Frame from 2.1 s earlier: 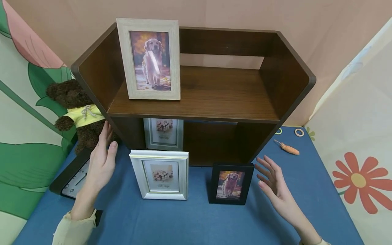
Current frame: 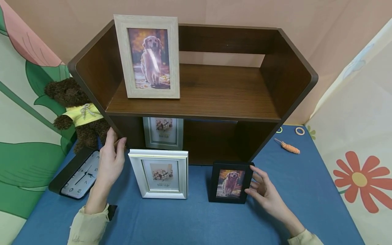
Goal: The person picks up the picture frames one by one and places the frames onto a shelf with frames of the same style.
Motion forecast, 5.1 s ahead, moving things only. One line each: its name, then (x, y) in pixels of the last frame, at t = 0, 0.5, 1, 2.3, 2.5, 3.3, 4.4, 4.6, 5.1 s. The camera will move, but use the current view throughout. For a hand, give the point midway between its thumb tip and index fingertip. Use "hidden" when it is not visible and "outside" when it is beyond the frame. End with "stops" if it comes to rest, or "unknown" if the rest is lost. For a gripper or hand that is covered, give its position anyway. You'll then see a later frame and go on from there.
black picture frame with dog photo: (230, 182) (229, 183) (228, 183) (232, 177) (233, 175) (237, 170) (240, 155) (241, 154) (243, 146)
right hand: (246, 177) (245, 178) (245, 179) (252, 171) (254, 170) (260, 165) (268, 151) (269, 148) (274, 141)

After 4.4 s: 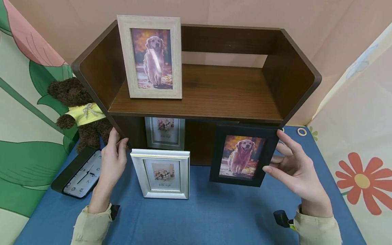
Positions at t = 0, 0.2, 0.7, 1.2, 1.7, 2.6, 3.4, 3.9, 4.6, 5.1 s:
black picture frame with dog photo: (242, 156) (243, 155) (245, 147) (245, 140) (246, 131) (251, 101) (253, 74) (242, 67) (239, 65) (238, 65)
right hand: (271, 151) (272, 149) (276, 142) (276, 137) (279, 127) (284, 96) (283, 66) (271, 58) (265, 55) (265, 55)

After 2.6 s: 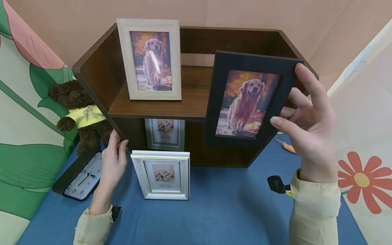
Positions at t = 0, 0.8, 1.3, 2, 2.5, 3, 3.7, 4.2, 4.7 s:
black picture frame with dog photo: (249, 101) (251, 75) (240, 68) (237, 66) stops
right hand: (282, 96) (281, 67) (269, 59) (262, 56) (263, 56) (258, 59) (265, 66) (259, 100) (249, 127)

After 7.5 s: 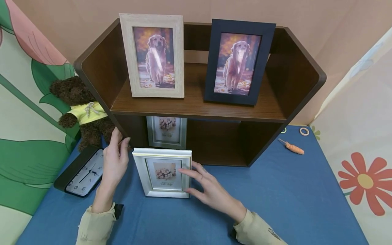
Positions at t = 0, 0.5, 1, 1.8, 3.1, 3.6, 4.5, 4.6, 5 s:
silver-white picture frame with flower photo: (165, 173) (165, 173) (165, 173) (172, 172) (198, 148) (211, 139) (218, 134) stops
right hand: (179, 180) (180, 178) (180, 177) (188, 175) (214, 150) (227, 139) (232, 131) stops

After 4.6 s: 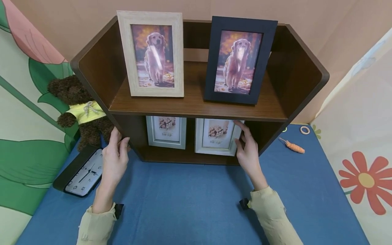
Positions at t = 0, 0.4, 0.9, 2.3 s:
right hand: (233, 130) (233, 129) (232, 130) (239, 135)

